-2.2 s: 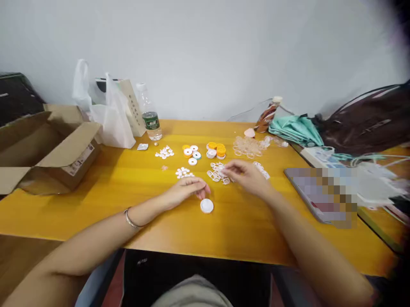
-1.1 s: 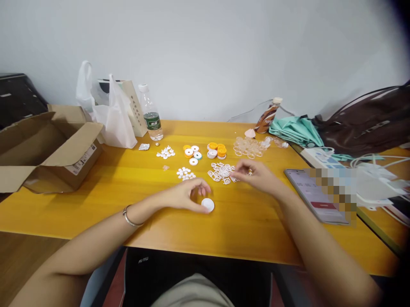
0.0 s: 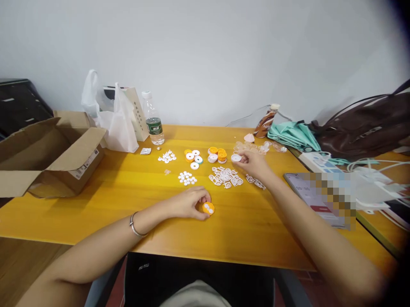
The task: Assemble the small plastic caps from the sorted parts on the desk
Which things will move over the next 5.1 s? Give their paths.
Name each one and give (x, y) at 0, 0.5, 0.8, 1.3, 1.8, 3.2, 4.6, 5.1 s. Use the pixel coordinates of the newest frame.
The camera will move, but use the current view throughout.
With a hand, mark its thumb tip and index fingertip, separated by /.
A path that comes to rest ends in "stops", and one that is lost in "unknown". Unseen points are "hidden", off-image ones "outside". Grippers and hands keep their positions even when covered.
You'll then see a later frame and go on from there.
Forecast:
small white button piece: (211, 211) (210, 211) (209, 212) (210, 212) (209, 209) (199, 189) hidden hidden
small white round insert: (207, 206) (206, 206) (206, 206) (207, 207) hidden (211, 209) hidden (190, 177)
left hand: (207, 216)/(209, 205) (207, 216)/(210, 205) (207, 217)/(211, 205) (208, 213)/(210, 207) (209, 208)/(210, 207) (200, 193)/(201, 191) (212, 202)/(209, 203) (191, 175)/(188, 178)
right hand: (235, 162)/(237, 160) (231, 162)/(231, 157) (214, 183)/(217, 181) (208, 224)/(211, 205) (208, 221)/(212, 207) (209, 219)/(209, 202) (210, 212)/(214, 204) (210, 213)/(208, 202)

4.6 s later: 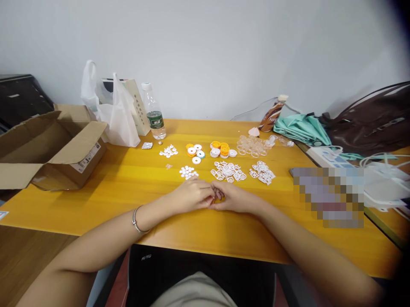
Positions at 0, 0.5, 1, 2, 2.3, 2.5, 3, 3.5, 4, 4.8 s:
orange round cap base: (212, 201) (208, 199) (210, 201) (211, 201) (211, 201) (211, 201) (211, 200) (209, 199) (208, 199) (216, 187)
left hand: (213, 197)/(211, 198) (192, 170)/(189, 173) (209, 200)/(208, 198) (210, 197)/(206, 198) (210, 197)/(204, 198) (210, 197)/(205, 198) (212, 198)/(208, 197) (170, 164)/(167, 166) (169, 166)/(160, 170) (210, 194)/(213, 194)
right hand: (211, 206)/(215, 198) (211, 207)/(209, 197) (210, 207)/(212, 197) (210, 207)/(214, 197) (210, 207)/(214, 197) (210, 207)/(214, 197) (210, 206)/(213, 197) (211, 206)/(210, 196) (212, 206)/(210, 196) (213, 195)/(213, 185)

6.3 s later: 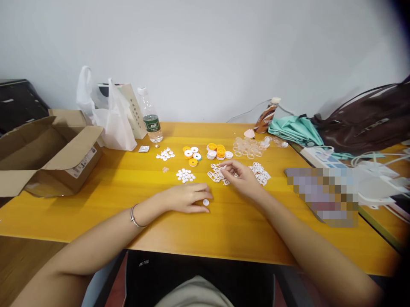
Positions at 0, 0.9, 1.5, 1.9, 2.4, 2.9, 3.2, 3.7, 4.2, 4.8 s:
small white stud disc: (206, 202) (207, 201) (169, 152) (167, 152) (168, 153) hidden hidden hidden hidden hidden
orange cap with white lid: (284, 145) (276, 140) (272, 137) (235, 144) (203, 182) (205, 182) (206, 187) (205, 198) stops
clear plastic ring: hidden hidden hidden (243, 141) (209, 177) (212, 175) (213, 179) (213, 191) stops
left hand: (208, 211)/(213, 201) (207, 202)/(209, 205) (168, 153)/(169, 154) (165, 152)/(167, 151) (166, 150)/(169, 151) (193, 173)/(193, 171) (213, 197)/(205, 189) (209, 205)/(202, 203) stops

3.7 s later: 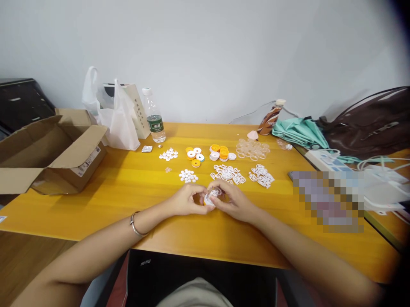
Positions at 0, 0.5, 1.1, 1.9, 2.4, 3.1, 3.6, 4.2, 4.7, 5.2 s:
clear plastic ring: (216, 193) (215, 192) (214, 193) (215, 194) (215, 194) (215, 195) (215, 194) (281, 147) hidden hidden
right hand: (211, 197)/(208, 193) (210, 199)/(209, 183) (211, 197)/(210, 181) (209, 201)/(209, 191) (209, 201)/(210, 191) (210, 202)/(210, 193) (209, 203)/(210, 192) (275, 146)/(287, 145) (263, 159)/(274, 153) (270, 153)/(278, 149)

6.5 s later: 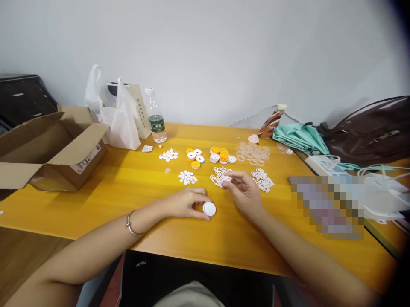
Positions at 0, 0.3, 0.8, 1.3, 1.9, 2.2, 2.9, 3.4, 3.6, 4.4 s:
white lattice piece: (226, 180) (216, 185) (207, 189) (209, 194) (211, 189) (210, 189) (216, 188) (227, 174) (226, 176) hidden
white lattice piece: (226, 180) (216, 185) (207, 189) (208, 194) (208, 189) (204, 185) (201, 181) (201, 181) (203, 186) (210, 194)
small white perforated piece: (226, 180) (216, 185) (207, 189) (208, 194) (207, 189) (204, 184) (200, 180) (201, 180) (203, 184) (207, 192)
left hand: (209, 223)/(215, 209) (210, 197)/(214, 186) (209, 196)/(210, 187) (209, 198)/(209, 196) (208, 195)/(209, 190) (207, 188)/(204, 183) (205, 183)/(201, 180) (204, 182)/(204, 179) (205, 185)/(209, 183) (207, 192)/(209, 195)
right hand: (223, 181)/(225, 176) (216, 188)/(210, 181) (211, 192)/(211, 189) (210, 193)/(204, 193) (211, 188)/(208, 191) (211, 198)/(212, 182) (219, 188)/(219, 190) (228, 173)/(227, 175) (229, 172)/(229, 175) (210, 198)/(210, 198)

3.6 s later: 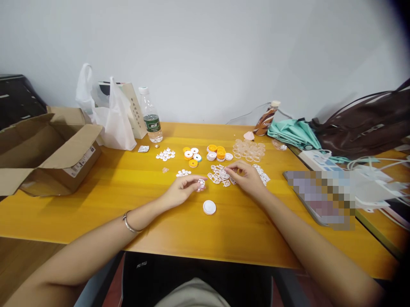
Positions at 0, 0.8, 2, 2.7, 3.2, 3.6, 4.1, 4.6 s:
white lattice piece: (201, 184) (208, 192) (207, 191) (228, 169) (221, 169) (211, 177) (207, 193) hidden
small white perforated piece: (201, 182) (205, 190) (205, 190) (201, 184) (204, 185) (200, 182) (205, 194) (253, 168)
left hand: (203, 183)/(207, 180) (205, 190)/(207, 192) (208, 187)/(205, 193) (203, 182)/(201, 185) (205, 184)/(202, 187) (201, 182)/(201, 187) (209, 193)/(205, 197) (206, 188)/(205, 191)
right hand: (226, 169)/(226, 172) (208, 196)/(208, 196) (211, 189)/(207, 188) (229, 165)/(231, 167) (224, 169)/(223, 168) (216, 183)/(209, 178) (207, 196)/(208, 197) (252, 171)/(257, 176)

